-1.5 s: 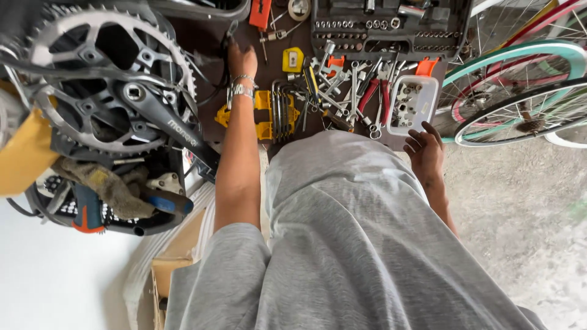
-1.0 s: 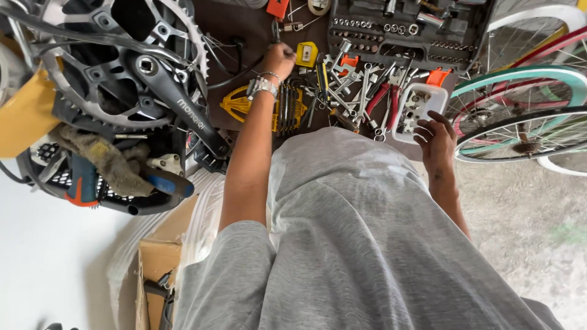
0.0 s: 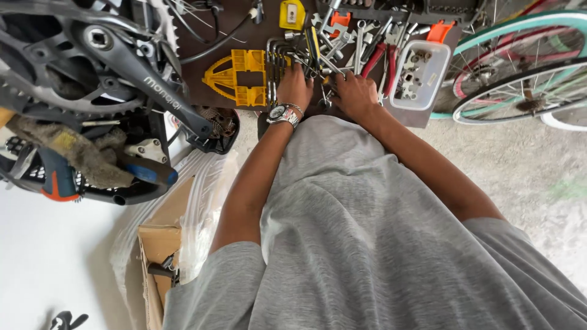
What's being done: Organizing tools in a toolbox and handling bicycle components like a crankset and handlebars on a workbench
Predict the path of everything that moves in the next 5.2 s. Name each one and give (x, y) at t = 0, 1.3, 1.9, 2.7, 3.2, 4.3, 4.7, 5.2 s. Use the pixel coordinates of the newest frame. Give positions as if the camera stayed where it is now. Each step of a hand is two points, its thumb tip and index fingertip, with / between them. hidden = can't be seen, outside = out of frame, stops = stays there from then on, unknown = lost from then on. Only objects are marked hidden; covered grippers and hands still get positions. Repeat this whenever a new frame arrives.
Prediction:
brown-handled screwdriver: hidden outside (377, 9) stops
yellow and black screwdriver: (314, 46) (314, 46) (331, 47) outside hidden hidden hidden hidden
large dark hex key: (269, 69) (255, 84) (251, 62) stops
left hand: (312, 79)/(301, 71) (253, 84)/(257, 81) (251, 71)/(255, 73) (306, 41)/(298, 35) (282, 88)/(276, 84) (287, 80)/(284, 83) stops
right hand: (333, 102)/(340, 81) (390, 12)/outside (355, 52)/(353, 47) (414, 15)/outside (330, 80)/(327, 67) (310, 79)/(300, 64) (312, 79)/(301, 64) (316, 78)/(305, 62)

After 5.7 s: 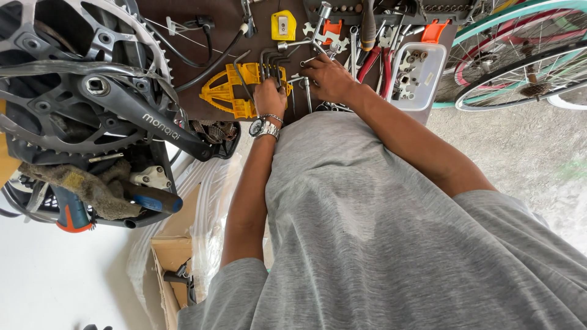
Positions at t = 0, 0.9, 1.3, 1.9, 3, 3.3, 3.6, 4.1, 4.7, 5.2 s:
left hand: (281, 88)/(277, 90) (284, 89)/(279, 90) (287, 89)/(271, 92) (285, 99)/(273, 98) (287, 95)/(275, 100) (302, 69)/(297, 67) (305, 65)/(304, 65) (312, 55)/(309, 60) (312, 52)/(304, 52) (308, 44)/(300, 57)
right hand: (311, 86)/(299, 71) (312, 87)/(300, 71) (307, 93)/(297, 61) (304, 97)/(296, 67) (333, 95)/(329, 89) (341, 106)/(338, 99) (359, 109)/(351, 100) (367, 121)/(359, 112) (373, 122)/(371, 114) (372, 116)/(367, 110)

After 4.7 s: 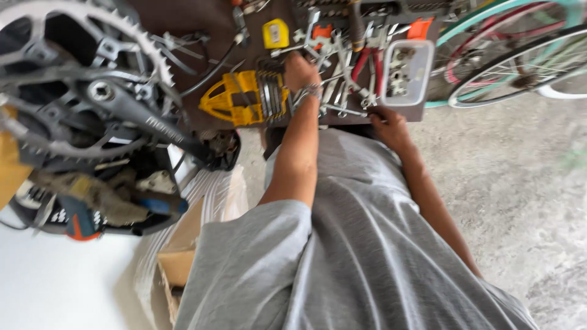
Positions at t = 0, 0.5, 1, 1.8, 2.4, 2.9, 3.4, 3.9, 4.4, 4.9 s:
thin dark hex key: hidden hidden hidden hidden outside outside outside (424, 27) hidden hidden
small hex key: hidden hidden hidden hidden (263, 4) (281, 60) (292, 87) hidden hidden hidden
left hand: (307, 56)/(300, 57) (303, 48)/(297, 62) (272, 25)/(273, 23) (273, 15)/(265, 14) (271, 3)/(264, 0) (287, 65)/(291, 61) (281, 89)/(287, 84) (299, 71)/(292, 95) (315, 120)/(311, 105) (259, 120)/(263, 120)
right hand: (372, 116)/(369, 109) (371, 109)/(365, 106) (368, 88)/(364, 84) (410, 101)/(404, 94) (380, 47)/(384, 43) (382, 18)/(398, 7) (400, 15)/(389, 15) (417, 37)/(418, 33) (306, 104)/(305, 106) (314, 114)/(316, 102)

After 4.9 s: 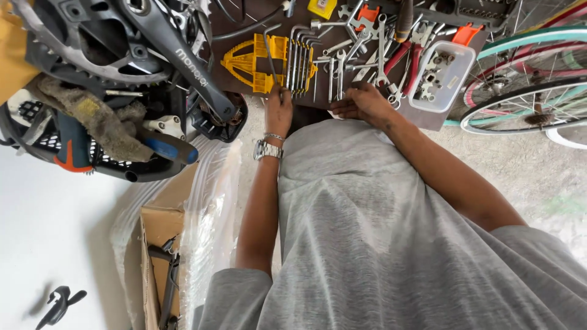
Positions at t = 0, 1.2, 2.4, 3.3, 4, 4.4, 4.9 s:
yellow hex key holder: (269, 64) (269, 64) (269, 64) (289, 72) stops
large dark hex key: (270, 52) (267, 54) (259, 65) hidden (264, 101) (264, 98) (259, 81)
left hand: (285, 90)/(289, 92) (270, 81)/(267, 82) (271, 63)/(264, 65) (279, 90)/(279, 104) (286, 94)/(286, 96) (290, 91)/(288, 91) (275, 86)/(274, 87)
right hand: (344, 97)/(346, 86) (364, 95)/(362, 87) (372, 97)/(371, 90) (363, 94)/(361, 91) (288, 115)/(286, 109) (287, 117)/(287, 107) (327, 94)/(326, 87)

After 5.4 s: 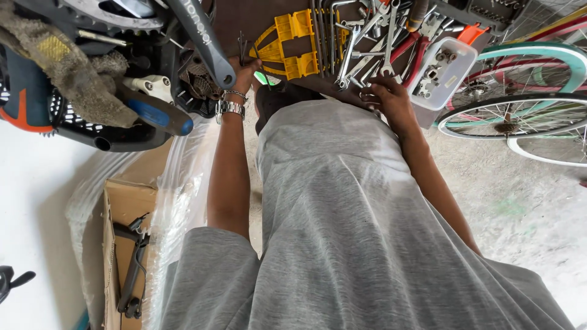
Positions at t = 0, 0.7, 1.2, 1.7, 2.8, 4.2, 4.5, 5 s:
large dark hex key: (242, 50) (298, 47) (379, 47) (413, 54) (446, 16) (447, 49) (443, 51) (438, 55)
thin dark hex key: hidden hidden (396, 100) (394, 106) (426, 85) (421, 104) (418, 108) (413, 109)
small hex key: (260, 64) hidden hidden (362, 116) (355, 111) hidden hidden hidden
left hand: (261, 59)/(258, 63) (326, 56)/(325, 55) (400, 75)/(399, 66) (412, 55)/(397, 83) (383, 66)/(403, 67) (248, 53)/(254, 57) (257, 65)/(264, 61) (257, 63)/(258, 62)
right hand: (373, 85)/(368, 80) (361, 75)/(352, 75) (393, 47)/(381, 39) (435, 16)/(412, 23) (427, 18)/(422, 43) (441, 32)/(429, 53) (436, 38)/(427, 58) (430, 40)/(421, 59)

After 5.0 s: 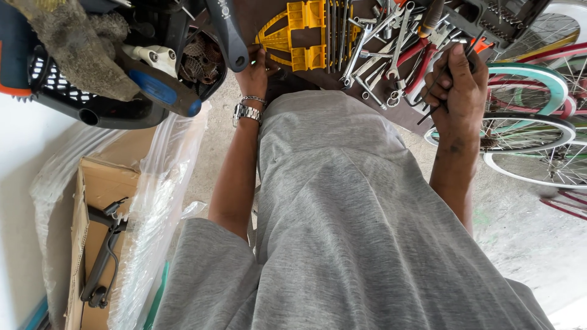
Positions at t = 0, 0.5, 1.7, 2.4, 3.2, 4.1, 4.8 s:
large dark hex key: (461, 62) (458, 62) (450, 66) (453, 68) (450, 65) (441, 62) (431, 37)
thin dark hex key: (428, 115) (426, 115) (422, 116) (426, 118) (423, 120) (417, 116) (410, 109)
small hex key: hidden hidden hidden hidden hidden (254, 60) (376, 68)
left hand: (263, 49)/(263, 48) (266, 48)/(265, 52) (268, 47)/(260, 55) (270, 44)/(258, 50) (222, 36)/(242, 25) (265, 48)/(253, 42) (363, 79)/(346, 98)
right hand: (457, 46)/(443, 65) (453, 46)/(439, 68) (446, 49)/(438, 73) (448, 49)/(444, 75) (441, 52)/(430, 73) (434, 48)/(422, 68) (413, 49)/(402, 53)

